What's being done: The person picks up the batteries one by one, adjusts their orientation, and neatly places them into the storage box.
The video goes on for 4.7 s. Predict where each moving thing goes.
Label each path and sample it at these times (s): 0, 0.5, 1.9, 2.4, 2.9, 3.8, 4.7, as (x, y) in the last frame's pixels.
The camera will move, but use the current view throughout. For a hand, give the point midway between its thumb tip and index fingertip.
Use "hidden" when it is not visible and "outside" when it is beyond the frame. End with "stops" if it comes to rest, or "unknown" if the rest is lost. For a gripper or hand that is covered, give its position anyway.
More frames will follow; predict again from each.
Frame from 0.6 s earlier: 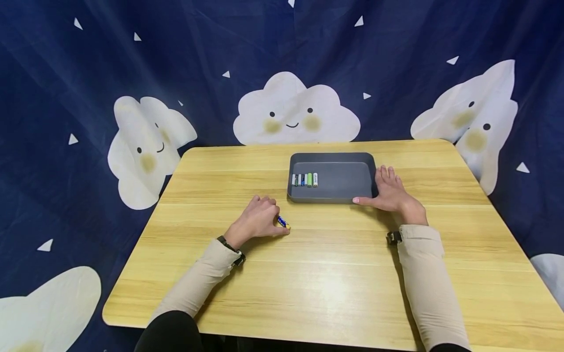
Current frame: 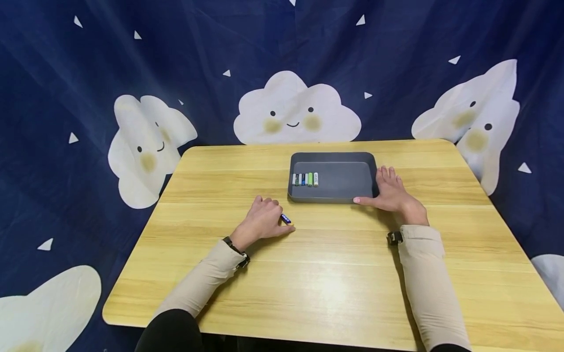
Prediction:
blue battery: (285, 219) (291, 214) (310, 178) (317, 175) stops
left hand: (282, 227) (287, 223) (309, 182) (316, 177) stops

